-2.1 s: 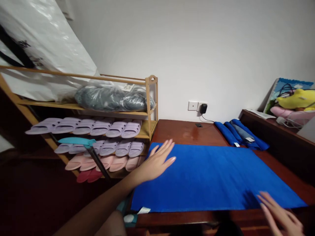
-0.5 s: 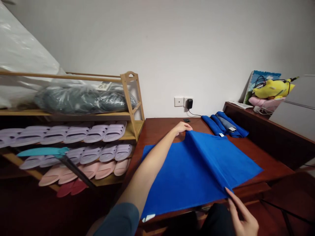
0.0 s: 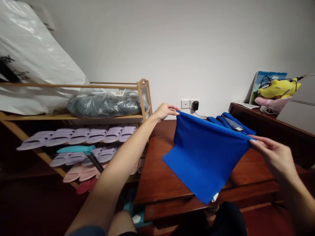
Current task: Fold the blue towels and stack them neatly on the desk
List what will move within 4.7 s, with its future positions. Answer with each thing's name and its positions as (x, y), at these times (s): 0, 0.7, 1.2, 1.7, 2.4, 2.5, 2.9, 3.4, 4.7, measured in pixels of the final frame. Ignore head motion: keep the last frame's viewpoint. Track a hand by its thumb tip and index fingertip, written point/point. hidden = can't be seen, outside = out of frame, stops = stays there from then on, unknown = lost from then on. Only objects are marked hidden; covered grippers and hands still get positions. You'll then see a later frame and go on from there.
blue towel: (207, 154) (197, 130) (194, 128) (194, 126) (196, 154) (197, 161) (187, 162) stops
left hand: (180, 115)/(180, 111) (163, 102)/(162, 100) (159, 97)/(159, 96) (156, 94)/(155, 94) (142, 101)/(143, 96) (145, 109)/(145, 103) (161, 125)/(161, 124) (165, 131)/(163, 130) (170, 140)/(167, 135)
right hand: (250, 141)/(249, 136) (238, 104)/(239, 102) stops

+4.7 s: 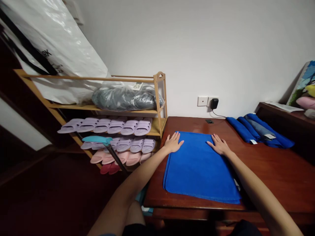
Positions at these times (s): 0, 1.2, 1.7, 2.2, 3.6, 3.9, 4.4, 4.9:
blue towel: (199, 164) (195, 166) (196, 165) (193, 156) (184, 134) (183, 134) (186, 133) (186, 133)
left hand: (184, 140)/(181, 133) (177, 183)/(179, 165) (178, 213)/(185, 184) (178, 193)/(182, 170) (177, 154)/(178, 144) (177, 154)/(177, 143) (176, 152)/(175, 141) (175, 151)/(175, 141)
right hand: (207, 141)/(212, 135) (215, 192)/(217, 169) (218, 216)/(220, 185) (212, 188)/(210, 167) unknown

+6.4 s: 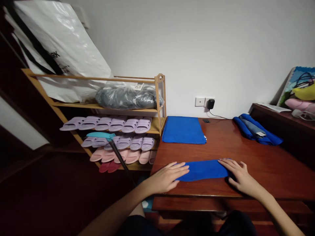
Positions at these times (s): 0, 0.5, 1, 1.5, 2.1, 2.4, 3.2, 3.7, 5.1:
blue towel: (203, 170) (197, 179) (199, 173) (202, 171) (213, 177) (216, 178) (210, 174) (210, 173) (210, 177)
left hand: (179, 181)/(192, 172) (164, 167)/(176, 163) (171, 159)/(177, 158) (195, 140)/(197, 143) (199, 141)/(202, 138) (209, 156)/(209, 148) (186, 169)/(195, 161) (180, 169)/(190, 161) (219, 149)/(216, 148)
right hand: (230, 176)/(219, 161) (226, 202)/(220, 184) (227, 206)/(216, 193) (214, 209)/(210, 191) (236, 195)/(238, 196) (241, 189)/(242, 179) (226, 167)/(221, 158) unknown

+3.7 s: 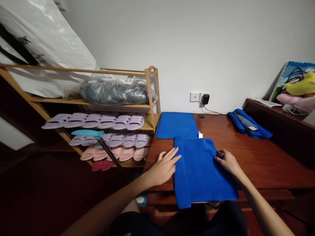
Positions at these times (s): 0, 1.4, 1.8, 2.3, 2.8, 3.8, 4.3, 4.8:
left hand: (174, 165)/(184, 157) (213, 145)/(210, 143) (195, 144)/(193, 143) (149, 143)/(148, 147) (149, 142)/(151, 139) (127, 188)/(126, 191) (160, 163)/(163, 151) (155, 136)/(152, 141)

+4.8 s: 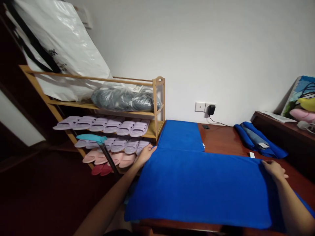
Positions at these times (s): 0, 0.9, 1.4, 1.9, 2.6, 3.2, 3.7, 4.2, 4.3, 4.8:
blue towel: (209, 186) (211, 181) (214, 184) (210, 181) (210, 181) (219, 181) (215, 180) (218, 180) (218, 180) (224, 181)
left hand: (157, 145)/(153, 150) (157, 145)/(157, 141) (157, 188)/(163, 168) (160, 167)/(163, 153) (176, 147)/(177, 138) (210, 149)/(207, 147) (209, 149)/(207, 148) (212, 143)/(210, 141) (213, 142)/(211, 140) (208, 135)/(210, 132)
right hand: (261, 157)/(264, 163) (260, 154)/(265, 155) (264, 168)/(264, 161) (268, 169)/(266, 165) (241, 161)/(242, 153) (219, 220)/(220, 203) (221, 230)/(223, 211) (229, 231)/(229, 217) (230, 232)/(229, 217) (270, 210)/(278, 205)

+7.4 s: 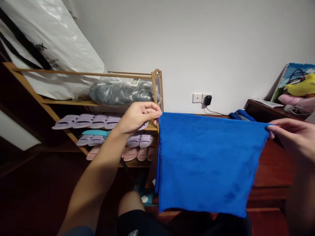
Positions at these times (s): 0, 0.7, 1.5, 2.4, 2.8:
blue towel: (209, 164) (199, 163) (196, 159) (194, 159) (193, 159)
left hand: (163, 115)/(161, 115) (172, 128)/(169, 129) (184, 137)/(183, 131) (164, 172)/(166, 158) (166, 176)/(169, 168)
right hand: (266, 128)/(267, 125) (216, 130)/(217, 132) (199, 137)/(200, 130) (208, 161)/(205, 149) (211, 164)/(210, 153)

